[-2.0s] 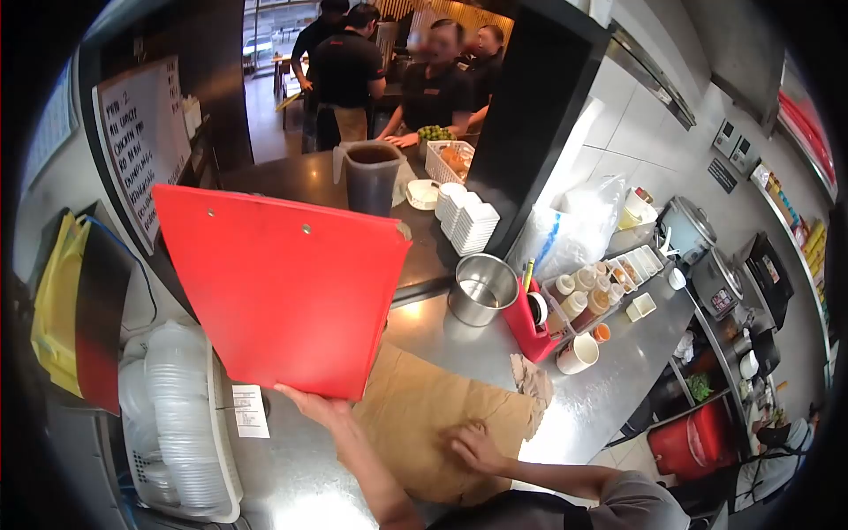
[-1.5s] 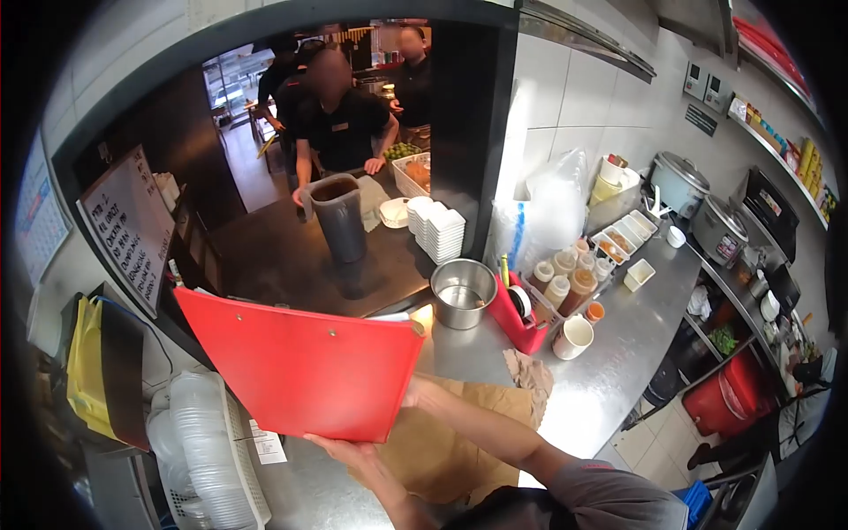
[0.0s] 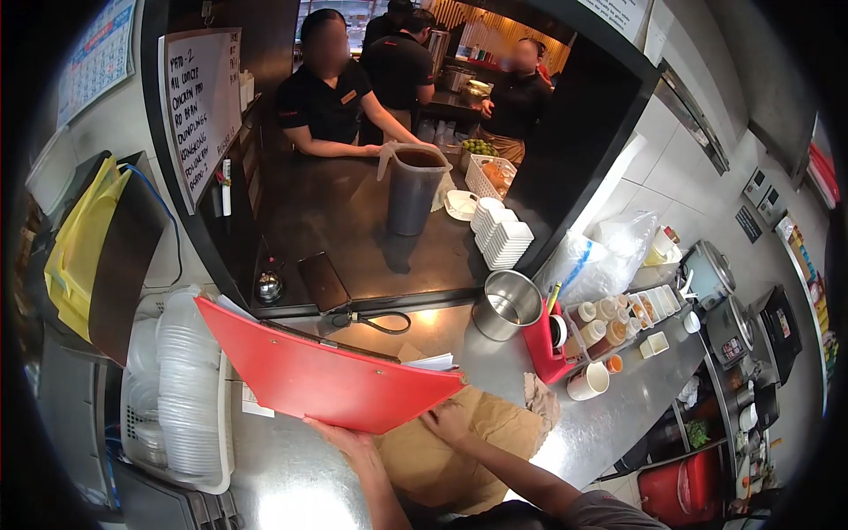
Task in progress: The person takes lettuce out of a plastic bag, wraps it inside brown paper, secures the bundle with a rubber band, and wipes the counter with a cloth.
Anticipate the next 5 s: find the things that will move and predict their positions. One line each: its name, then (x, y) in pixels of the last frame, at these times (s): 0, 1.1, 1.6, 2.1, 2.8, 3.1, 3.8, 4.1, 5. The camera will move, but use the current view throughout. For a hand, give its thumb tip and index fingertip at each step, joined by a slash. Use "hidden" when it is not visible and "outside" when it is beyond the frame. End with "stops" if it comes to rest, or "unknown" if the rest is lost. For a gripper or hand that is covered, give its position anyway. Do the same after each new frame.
red clipboard with white sheets: (329, 378) (327, 370) (327, 371) (328, 374) (450, 370) (601, 435) (675, 477) (675, 457) (463, 456)
brown paper sheet: (453, 444) (453, 444) (453, 444) (453, 444) (453, 444) (453, 444) (434, 439) (445, 440) (349, 391)
left hand: (303, 421)/(314, 396) (304, 420)/(313, 396) (304, 419)/(314, 397) (305, 420)/(314, 397) (355, 423)/(365, 408) (513, 457)/(509, 453) (400, 427)/(369, 399) (390, 435)/(363, 416) (260, 516)/(251, 499)
right hand: (420, 409)/(427, 410) (420, 409)/(425, 408) (419, 409)/(425, 409) (420, 409)/(428, 411) (461, 394)/(452, 408) (591, 401)/(575, 416) (676, 426)/(654, 448) (660, 414)/(635, 425) (478, 394)/(479, 397)

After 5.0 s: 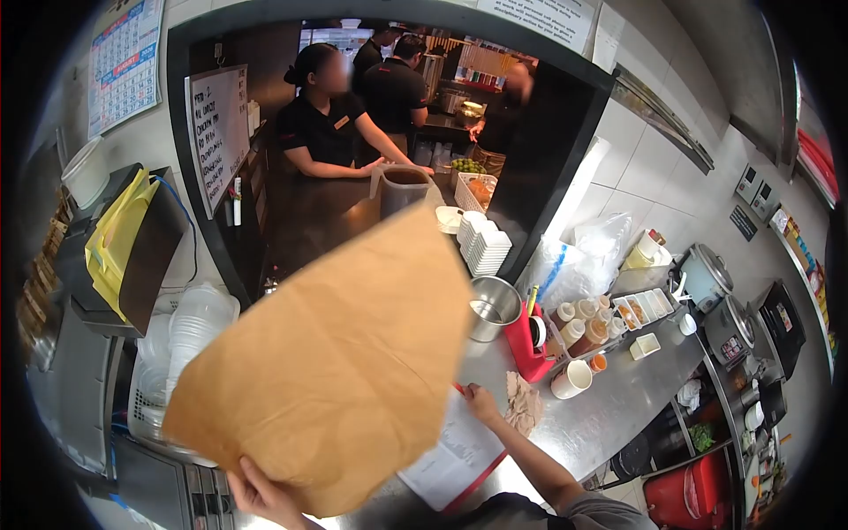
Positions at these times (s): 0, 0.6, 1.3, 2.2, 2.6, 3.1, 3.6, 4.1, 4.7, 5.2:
red clipboard with white sheets: (450, 453) (416, 426) stops
brown paper sheet: (331, 364) (390, 429) (412, 420) (404, 416) stops
left hand: (242, 463)/(238, 448) (345, 435)/(331, 412) (441, 404)/(412, 374) (436, 395)/(413, 364) stops
right hand: (460, 390)/(463, 393) (455, 404)/(459, 409) (459, 425)/(461, 416) (468, 463)/(471, 446) stops

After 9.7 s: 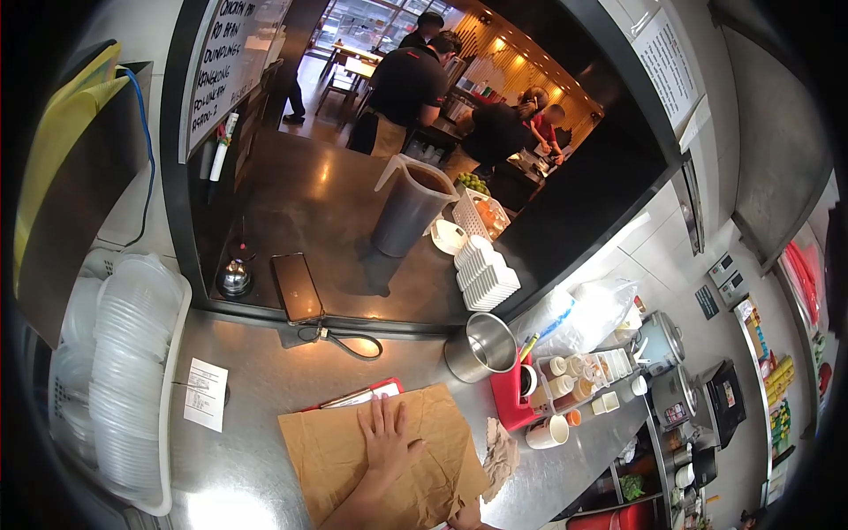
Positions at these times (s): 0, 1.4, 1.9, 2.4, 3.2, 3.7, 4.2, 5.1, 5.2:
brown paper sheet: (383, 461) (383, 461) (383, 461) (383, 461) (383, 461) (375, 457) (376, 467) (368, 461) (363, 461)

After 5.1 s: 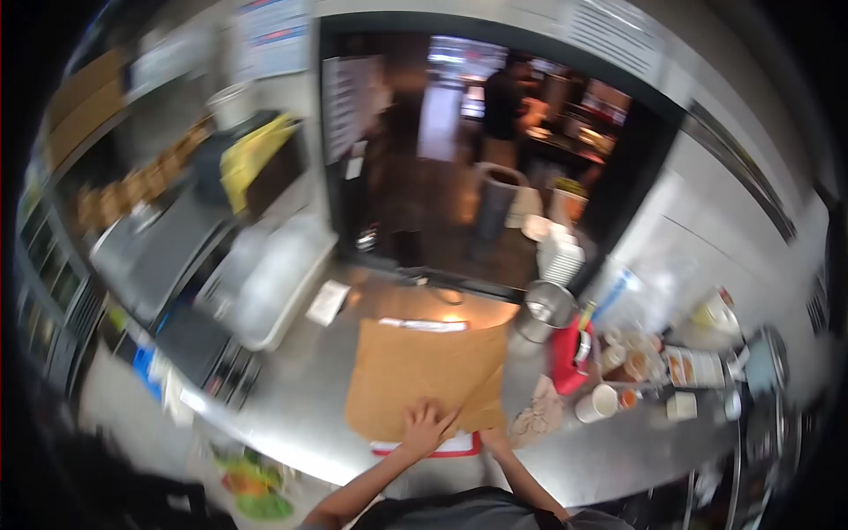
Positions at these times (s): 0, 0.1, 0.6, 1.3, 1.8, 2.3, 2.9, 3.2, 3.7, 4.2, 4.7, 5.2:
left hand: (449, 434)/(458, 409) (441, 437)/(453, 410) (458, 303)/(468, 306) (394, 284)/(415, 279) (399, 288)/(413, 286) (396, 291)/(410, 289) (399, 294)/(409, 286) (397, 293)/(409, 287) (392, 294)/(406, 288) stops
right hand: (476, 421)/(476, 413) (470, 423)/(475, 411) (521, 317)/(521, 312) (411, 283)/(404, 277) (436, 282)/(429, 274) (436, 278)/(421, 266) (430, 280)/(416, 269) (435, 284)/(413, 270) (417, 280)/(402, 271) (416, 288)/(405, 279) stops

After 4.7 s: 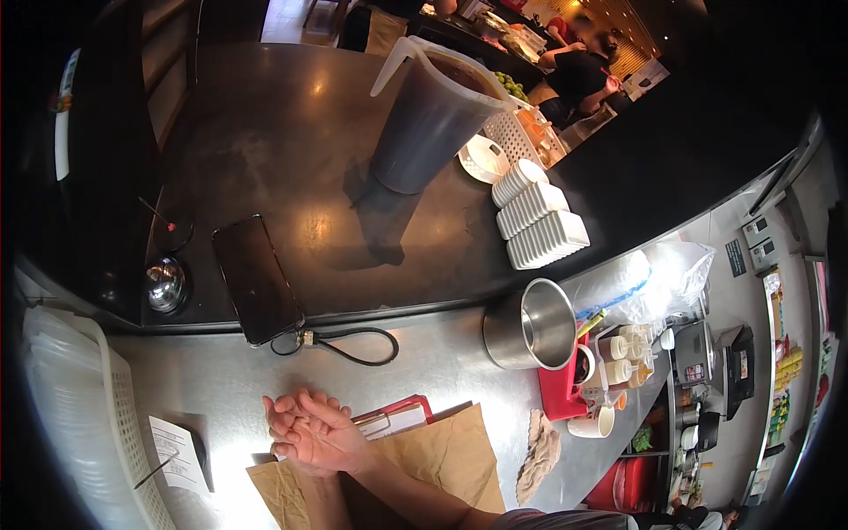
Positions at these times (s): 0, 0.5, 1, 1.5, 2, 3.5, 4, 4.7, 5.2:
red clipboard with white sheets: (367, 464) (367, 464) (367, 464) (367, 464) (367, 464) (377, 507) (458, 514) (374, 505) (369, 502)
brown paper sheet: (386, 473) (386, 473) (386, 473) (386, 473) (373, 472) (396, 504) (480, 503) (385, 489) (385, 492)
left hand: (265, 413)/(296, 402) (269, 404)/(300, 411) (295, 443)/(304, 414) unknown
right hand: (309, 397)/(279, 411) (310, 395)/(282, 406) (371, 388)/(320, 395) (549, 455)/(523, 451) (513, 514)/(504, 490) outside outside outside outside

